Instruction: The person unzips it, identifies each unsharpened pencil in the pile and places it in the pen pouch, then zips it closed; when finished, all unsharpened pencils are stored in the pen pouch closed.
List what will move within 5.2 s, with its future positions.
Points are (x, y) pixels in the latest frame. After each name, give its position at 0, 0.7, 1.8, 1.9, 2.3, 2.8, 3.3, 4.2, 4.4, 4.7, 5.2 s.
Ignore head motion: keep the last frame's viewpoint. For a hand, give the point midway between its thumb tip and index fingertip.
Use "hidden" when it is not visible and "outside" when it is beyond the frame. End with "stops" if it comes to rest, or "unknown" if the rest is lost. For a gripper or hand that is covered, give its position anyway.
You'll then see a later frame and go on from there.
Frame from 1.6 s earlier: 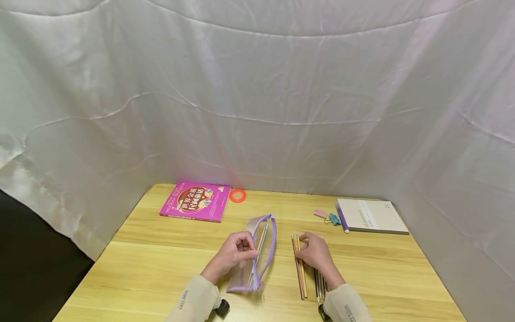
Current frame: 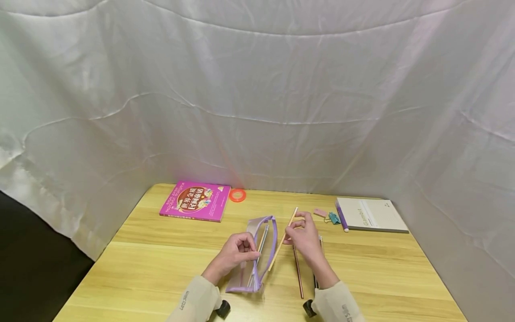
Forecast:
yellow unsharpened pencil: (283, 239) (274, 245) (268, 247) (268, 247) (266, 249) (266, 251) (265, 252) hidden hidden hidden hidden
right hand: (292, 222) (284, 225) (276, 229) (276, 230) (274, 230) (275, 233) (275, 232) (273, 233) (274, 233) (282, 229) (297, 229)

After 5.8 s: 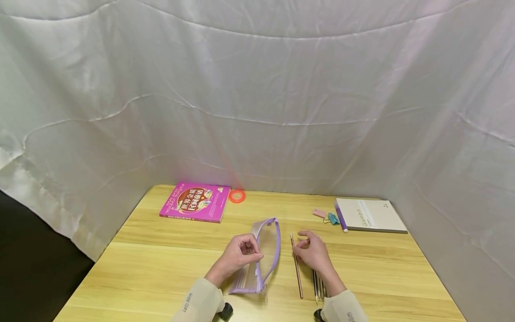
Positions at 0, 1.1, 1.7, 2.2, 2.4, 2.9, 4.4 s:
red unsharpened pencil: (296, 267) (294, 265) (295, 265) (290, 256) (290, 252) (290, 247) (285, 233)
right hand: (298, 241) (295, 250) (295, 247) (292, 237) (293, 232) (297, 227) (295, 216)

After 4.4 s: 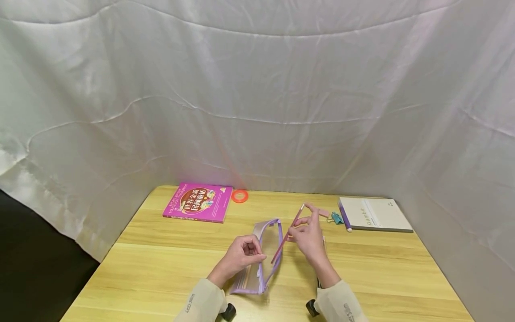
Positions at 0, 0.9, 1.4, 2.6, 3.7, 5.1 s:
red unsharpened pencil: (287, 233) (277, 244) (272, 249) (269, 251) (268, 253) (265, 253)
right hand: (297, 216) (285, 229) (280, 234) (275, 238) stops

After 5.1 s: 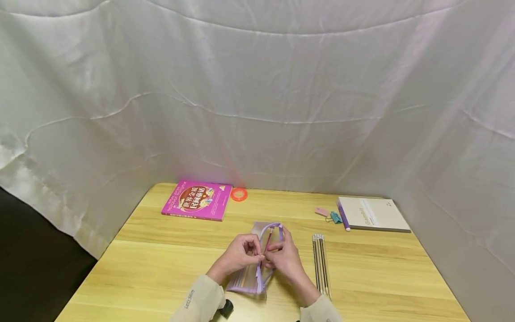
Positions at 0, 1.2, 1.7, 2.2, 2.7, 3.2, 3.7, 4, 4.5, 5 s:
clear pen pouch with purple zipper: (257, 259) (259, 257) (261, 256) (263, 254) (267, 247) (268, 243) (269, 239) stops
left hand: (264, 257) (262, 256) (269, 265) (260, 287) (258, 278) (257, 272) (254, 265) (254, 262) stops
right hand: (275, 240) (280, 245) (279, 241) (281, 239) (286, 239) (286, 239) (287, 241) (273, 255) (262, 264) (261, 271)

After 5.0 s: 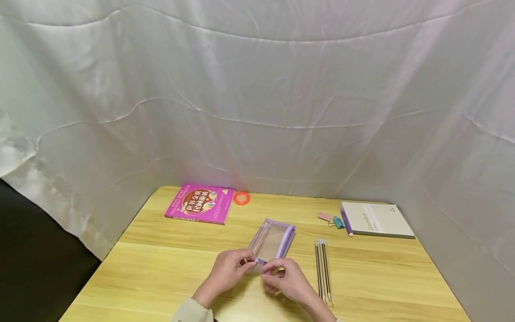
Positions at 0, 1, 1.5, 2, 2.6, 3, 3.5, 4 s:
left hand: (258, 265) (255, 264) (255, 266) (251, 264) (248, 264) (248, 265) (245, 265) (230, 262)
right hand: (263, 275) (269, 265) (270, 268) (276, 265) (276, 262) (279, 260) (283, 258) (310, 242)

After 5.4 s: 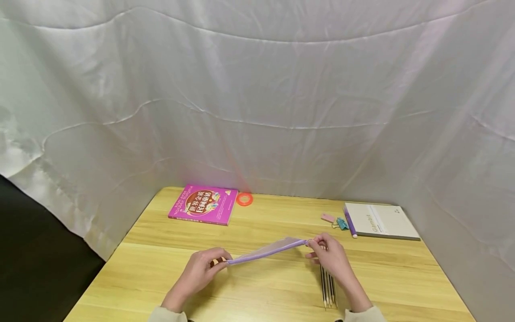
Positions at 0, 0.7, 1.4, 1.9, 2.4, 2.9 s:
clear pen pouch with purple zipper: (270, 249) (266, 250) (264, 251) (262, 253) stops
right hand: (312, 243) (310, 252) (307, 259) (302, 266) (297, 268) (296, 267)

